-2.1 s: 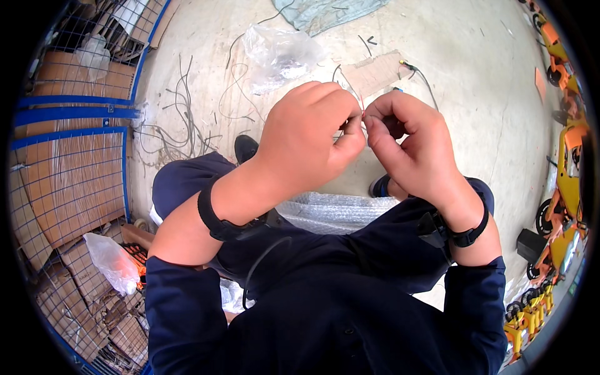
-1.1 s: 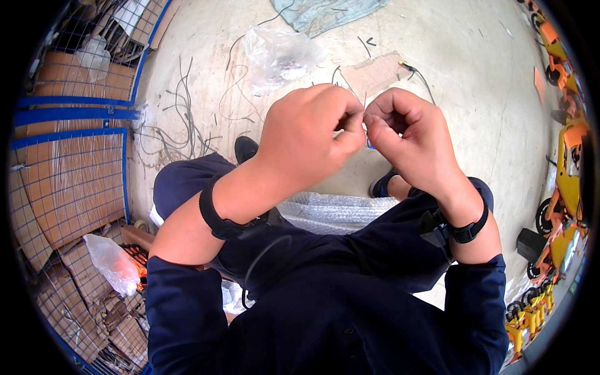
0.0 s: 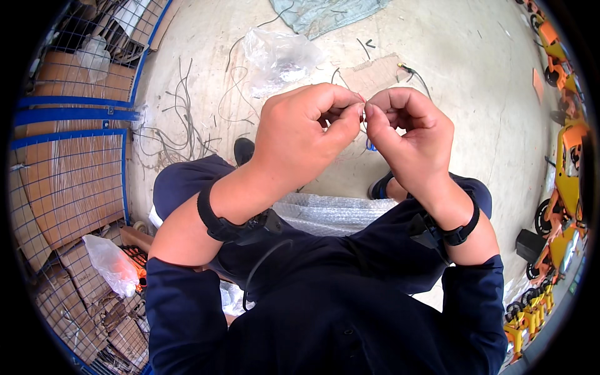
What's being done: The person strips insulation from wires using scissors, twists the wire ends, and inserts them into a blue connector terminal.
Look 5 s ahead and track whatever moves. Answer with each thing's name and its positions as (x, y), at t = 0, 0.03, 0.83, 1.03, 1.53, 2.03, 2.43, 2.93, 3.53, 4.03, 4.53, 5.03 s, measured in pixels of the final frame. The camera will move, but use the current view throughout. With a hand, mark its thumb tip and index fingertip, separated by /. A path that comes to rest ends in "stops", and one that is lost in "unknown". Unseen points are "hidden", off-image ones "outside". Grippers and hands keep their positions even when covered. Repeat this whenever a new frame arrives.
thin red wire: (364, 114) (364, 114) (354, 112) (336, 98) (359, 110) (362, 110) (361, 108) (359, 104) (360, 103) (353, 102) (358, 98) (354, 95)
left hand: (354, 112)/(353, 105) (354, 112)/(353, 105) (341, 101)/(340, 98) (329, 79)/(332, 79) (349, 109)/(350, 100) (351, 111)/(354, 102) (353, 109)/(351, 103) (353, 101)/(356, 96) (353, 106)/(356, 99) (332, 89)/(337, 81) (347, 107)/(350, 90) (335, 76)/(337, 72)
right hand: (369, 111)/(371, 109) (368, 112)/(372, 109) (366, 114)/(370, 111) (377, 104)/(373, 98) (369, 112)/(369, 106) (368, 112)/(370, 103) (366, 112)/(374, 112) (362, 110)/(359, 118) (363, 116)/(368, 119) (370, 117)/(373, 121) (371, 100)/(366, 107) (366, 106)/(364, 112)

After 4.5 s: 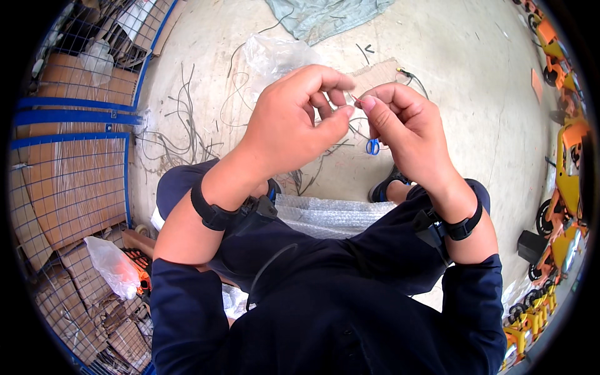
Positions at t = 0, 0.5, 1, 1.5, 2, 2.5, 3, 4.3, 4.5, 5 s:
blue-handled scissors: (373, 142) (373, 142) (373, 142) (373, 142) (373, 142) (373, 142) (373, 142) (408, 53) (383, 45) (308, 98)
thin red wire: (354, 101) (350, 99) (358, 107) (346, 101) (347, 114) (357, 110) (326, 75) (346, 106) (360, 106) (327, 71)
left hand: (343, 110)/(347, 94) (331, 80)/(334, 77) (355, 113)/(356, 96) (315, 58)/(325, 76) (338, 107)/(339, 105) (345, 125)/(350, 123) (312, 80)/(318, 87) (331, 113)/(332, 115) (348, 108)/(351, 108) (315, 71)/(324, 71)
right hand: (366, 103)/(362, 110) (362, 109)/(361, 115) (364, 103)/(357, 123) (361, 113)/(356, 120) (360, 121)/(363, 114) (370, 115)/(371, 109) (395, 92)/(396, 98) (412, 83)/(409, 78) (410, 79)/(404, 74) (378, 104)/(379, 107)

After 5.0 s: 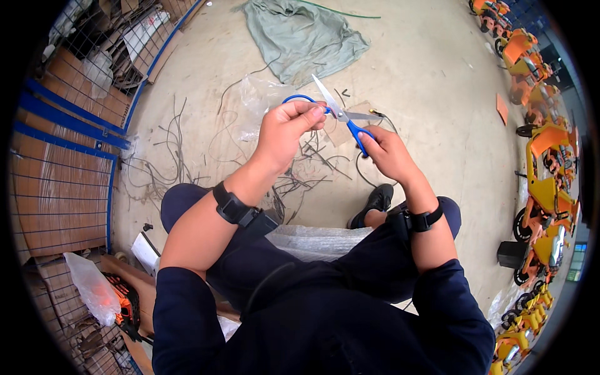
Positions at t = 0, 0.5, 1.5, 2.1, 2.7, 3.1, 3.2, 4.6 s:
blue-handled scissors: (341, 116) (348, 101) (367, 102) (375, 126) (434, 113) (358, 167) (358, 166) (381, 145)
thin red wire: (325, 110) (328, 101) (333, 108) (344, 130) (337, 130) (359, 149) (357, 149) (354, 155)
left hand: (317, 109)/(322, 110) (320, 99)/(326, 102) (325, 107)/(329, 107) (338, 127)/(340, 127) (333, 128)/(335, 128) (344, 148)/(350, 146) (344, 151)/(349, 149) (346, 151)/(348, 123)
right hand: (360, 136)/(361, 139) (360, 137)/(369, 123) (363, 133)/(376, 118) (368, 134)/(368, 123) (400, 122)/(396, 122) (356, 161)/(358, 179) (355, 160)/(357, 178) (368, 155)/(360, 152)

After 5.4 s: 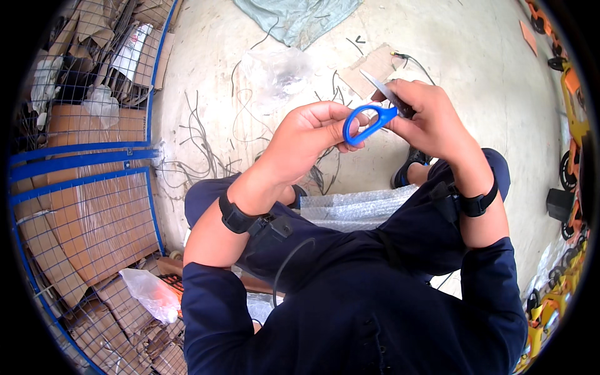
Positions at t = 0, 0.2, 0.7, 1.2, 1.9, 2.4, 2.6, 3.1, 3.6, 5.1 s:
blue-handled scissors: (396, 109) (406, 102) (372, 141) (373, 139) (369, 139) (376, 144) (380, 143) (374, 138) (373, 136) (378, 138)
thin red wire: (367, 123) (370, 124) (368, 113) stops
left hand: (351, 122)/(364, 120) (350, 118)/(360, 114) (353, 130)/(366, 118) (353, 128)/(369, 117) (346, 132)/(367, 117) (346, 138)/(368, 122) (346, 137)/(369, 120) (350, 130)/(371, 110) (348, 125)/(365, 114) (356, 126)/(367, 121)
right hand: (383, 121)/(384, 103) (400, 105)/(394, 105) (368, 131)/(374, 146) (368, 130)/(376, 138) (364, 129)/(379, 137) (368, 133)/(379, 141) (372, 131)/(379, 140) (369, 132)/(377, 138) (371, 124)/(376, 128) (372, 129)/(381, 139)

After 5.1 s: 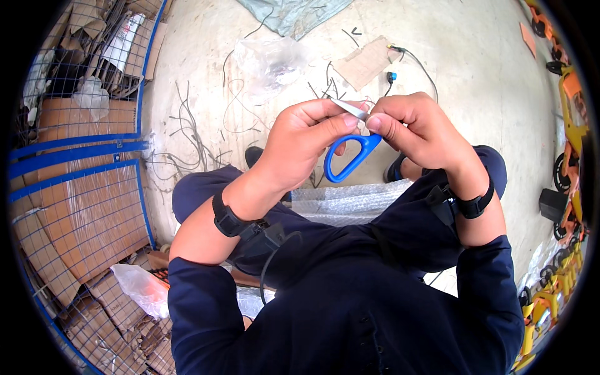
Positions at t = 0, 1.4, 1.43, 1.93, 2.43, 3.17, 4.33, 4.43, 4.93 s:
blue-handled scissors: (375, 131) (376, 141) (377, 141) (378, 137) (376, 134) (374, 138) (394, 112) (397, 118) (375, 133)
left hand: (352, 119)/(364, 113) (346, 139)/(366, 120) (345, 140)/(366, 120) (347, 137)/(370, 113) (353, 130)/(363, 115) (348, 133)/(360, 118) (352, 127)/(363, 117) (347, 121)/(360, 110) (350, 127)/(363, 110)
right hand: (370, 122)/(378, 133) (369, 133)/(378, 137) (370, 133)/(378, 138) (374, 133)/(378, 137) (373, 129)/(378, 130) (369, 129)/(377, 133) (390, 103)/(391, 109) (392, 109)/(393, 116) (372, 126)/(376, 131)

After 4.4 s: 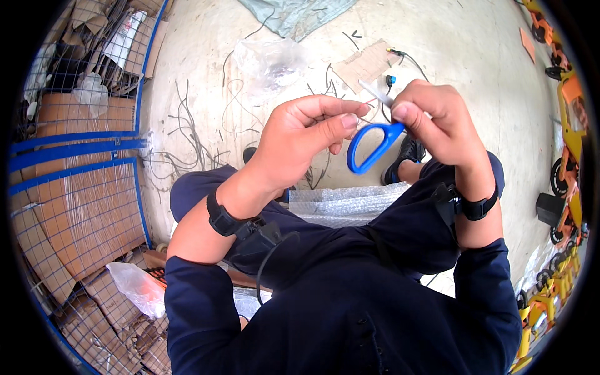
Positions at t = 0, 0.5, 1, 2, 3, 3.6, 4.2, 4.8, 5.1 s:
blue-handled scissors: (397, 120) (375, 135) (378, 139) (376, 145) (379, 148) (383, 140) (379, 140) (384, 154) (385, 148)
thin red wire: (369, 112) (370, 111) (376, 112) (373, 118) (376, 119) (377, 110) (375, 112) (383, 117) (379, 114)
left hand: (348, 122)/(360, 112) (350, 128)/(364, 112) (348, 136)/(367, 117) (349, 141)/(365, 125) (347, 149)/(367, 125) (348, 142)/(370, 119) (350, 144)/(371, 118) (345, 162)/(373, 126) (348, 157)/(374, 115)
right hand: (393, 111)/(394, 119) (372, 128)/(376, 133) (373, 131)/(379, 136) (372, 136)/(368, 135) (374, 139)/(376, 142) (378, 134)/(378, 135) (374, 135)/(376, 136) (376, 144)/(382, 149) (378, 145)/(382, 149)

